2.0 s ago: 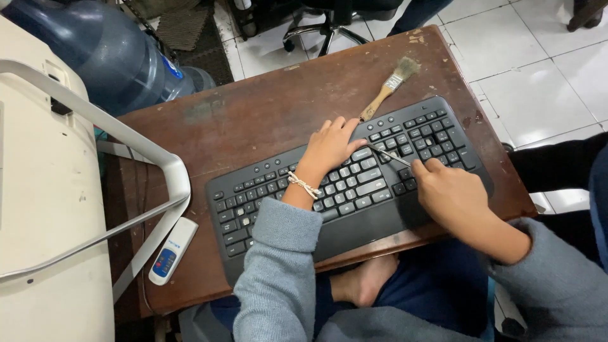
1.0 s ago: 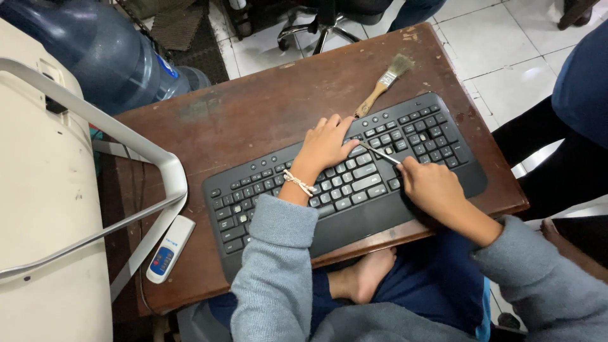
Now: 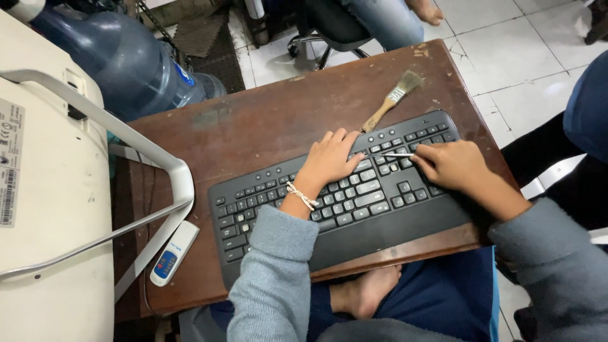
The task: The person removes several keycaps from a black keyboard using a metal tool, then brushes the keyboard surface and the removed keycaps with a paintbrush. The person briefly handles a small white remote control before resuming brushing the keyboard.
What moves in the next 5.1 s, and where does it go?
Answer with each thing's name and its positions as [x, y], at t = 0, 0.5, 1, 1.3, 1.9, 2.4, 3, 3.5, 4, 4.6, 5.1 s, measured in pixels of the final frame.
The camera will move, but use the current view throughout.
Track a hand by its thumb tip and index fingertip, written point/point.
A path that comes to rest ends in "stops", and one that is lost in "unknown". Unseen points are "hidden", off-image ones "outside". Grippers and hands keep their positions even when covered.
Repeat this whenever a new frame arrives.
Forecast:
thin metal prying tool: [399, 155] [397, 164] [393, 164] [377, 152] [401, 148] [396, 148] [397, 151] [398, 150] [396, 151] [399, 148] [388, 160]
small black keycap: [364, 153] hidden hidden hidden hidden hidden hidden [345, 128] stops
left hand: [362, 157]/[358, 135] [366, 155]/[357, 136] [364, 155]/[354, 135] [363, 154]/[356, 137] [366, 178]/[372, 153] [341, 146]/[345, 139] [337, 129]/[351, 112] [346, 136]/[350, 125] [340, 120]/[340, 113] [448, 322]/[503, 315] [346, 173]/[338, 144]
right hand: [415, 159]/[424, 158] [411, 172]/[420, 171] [405, 170]/[418, 173] [391, 158]/[405, 164] [408, 153]/[414, 162] [407, 154]/[413, 162] [407, 156]/[413, 164] [407, 156]/[413, 164] [406, 156]/[414, 164] [410, 154]/[415, 163] [402, 164]/[403, 161]

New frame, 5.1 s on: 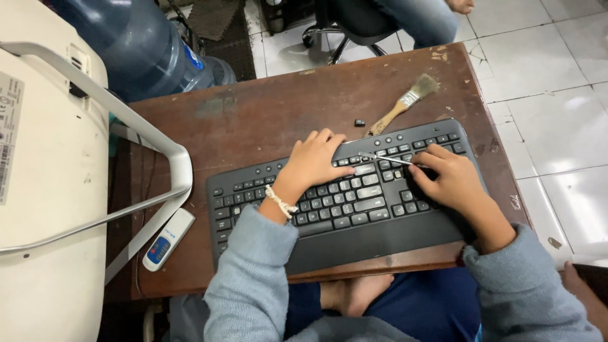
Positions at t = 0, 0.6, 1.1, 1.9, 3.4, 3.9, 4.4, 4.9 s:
thin metal prying tool: [397, 161] [393, 168] [390, 171] [390, 164] [401, 135] [399, 133] [383, 145] [382, 154]
small black keycap: [354, 160] hidden hidden hidden [344, 125] stops
left hand: [353, 170]/[347, 140] [360, 159]/[348, 142] [360, 160]/[348, 140] [361, 162]/[356, 138] [349, 132]/[348, 122] [358, 125]/[350, 112] [349, 169]/[333, 144] [344, 164]/[334, 144]
right hand: [411, 167]/[412, 163] [415, 176]/[415, 177] [413, 190]/[414, 190] [407, 170]/[417, 175] [414, 136]/[424, 144] [415, 136]/[423, 142] [405, 146]/[401, 143] [395, 153]/[396, 152]

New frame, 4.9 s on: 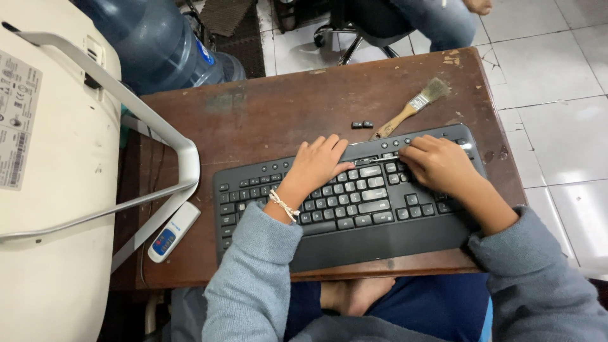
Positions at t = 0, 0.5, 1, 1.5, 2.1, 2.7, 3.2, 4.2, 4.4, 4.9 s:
thin metal prying tool: [391, 158] [386, 158] [375, 158] [395, 152] [386, 158] [380, 161] [386, 149] [395, 143] [394, 143] [376, 160]
left hand: [352, 166]/[343, 145] [354, 167]/[351, 151] [351, 163]/[350, 156] [353, 165]/[352, 158] [352, 169]/[348, 161] [353, 169]/[352, 157] [353, 163]/[349, 157] [353, 134]/[349, 124] [345, 116]/[339, 114] [336, 172]/[331, 160]
right hand: [405, 157]/[406, 156] [398, 157]/[403, 156] [385, 154]/[400, 153] [405, 154]/[415, 150] [399, 159]/[404, 157] [391, 161]/[403, 160] [398, 151]/[413, 156] [408, 146]/[422, 152] [408, 146]/[420, 150] [388, 161]/[394, 160]

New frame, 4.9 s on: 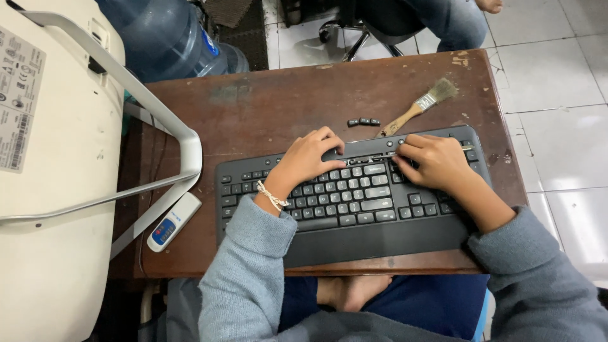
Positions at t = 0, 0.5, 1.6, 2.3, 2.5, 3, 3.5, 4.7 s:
thin metal prying tool: [385, 155] [377, 157] [372, 159] [388, 138] [387, 142] [387, 144] [369, 144] [354, 162]
left hand: [344, 166]/[339, 153] [345, 165]/[340, 159] [346, 168]/[341, 160] [340, 134]/[336, 127] [349, 133]/[345, 126] [339, 121]/[337, 117] [329, 174]/[327, 155] [326, 171]/[323, 166]
right hand: [397, 157]/[403, 156] [391, 155]/[400, 159] [383, 157]/[395, 160] [402, 141]/[413, 146] [399, 145]/[412, 149] [398, 147]/[411, 149] [384, 140]/[385, 139] [372, 159]/[373, 161]

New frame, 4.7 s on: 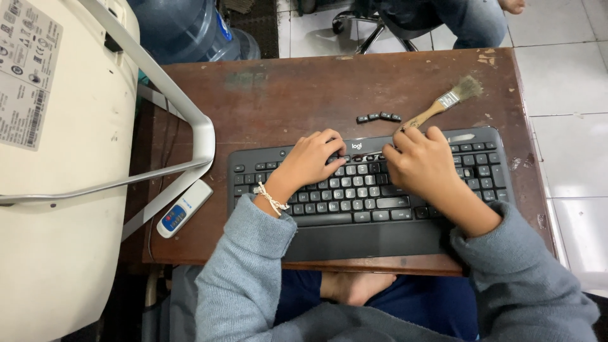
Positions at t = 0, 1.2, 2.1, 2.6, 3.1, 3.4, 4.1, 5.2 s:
thin metal prying tool: [374, 154] [348, 127] [325, 111] [322, 110] [300, 106] [304, 112] stops
wooden-handled paintbrush: [442, 104] [441, 105] [440, 109] [442, 109] [439, 106] [442, 105] [382, 152] [416, 131]
left hand: [343, 162]/[339, 157] [322, 129]/[322, 124] [299, 114]/[301, 115] [300, 113]/[303, 113] [281, 118]/[282, 117] [290, 116]/[285, 101] [306, 119]/[300, 97] [307, 119]/[303, 100]
right hand: [393, 151]/[394, 154] [445, 108]/[430, 97] [448, 116]/[448, 107] [449, 115]/[452, 108] [447, 112]/[447, 102] [449, 112]/[449, 99] [371, 153]/[376, 149] [396, 136]/[394, 134]

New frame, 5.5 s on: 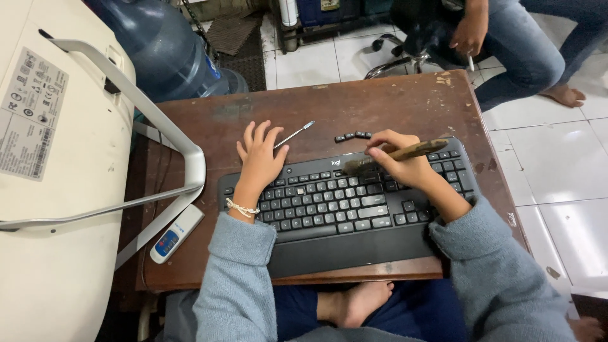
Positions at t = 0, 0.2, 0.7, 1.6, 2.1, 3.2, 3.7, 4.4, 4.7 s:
wooden-handled paintbrush: [394, 156] [389, 159] [402, 146] [381, 164] [396, 153] [403, 147] [383, 163] [400, 145] [376, 162]
left hand: [286, 148]/[282, 132] [286, 148]/[282, 132] [286, 147]/[282, 132] [285, 148]/[279, 131] [289, 151]/[285, 133] [290, 154]/[286, 136] [290, 156]/[287, 139] [294, 150]/[299, 148] [295, 152]/[300, 148]
right hand: [367, 148]/[367, 144] [362, 156]/[360, 156] [387, 143]/[380, 140] [360, 157]/[353, 155] [374, 147]/[367, 145] [386, 138]/[380, 140] [365, 156]/[360, 155] [385, 139]/[377, 128] [354, 158]/[349, 158]

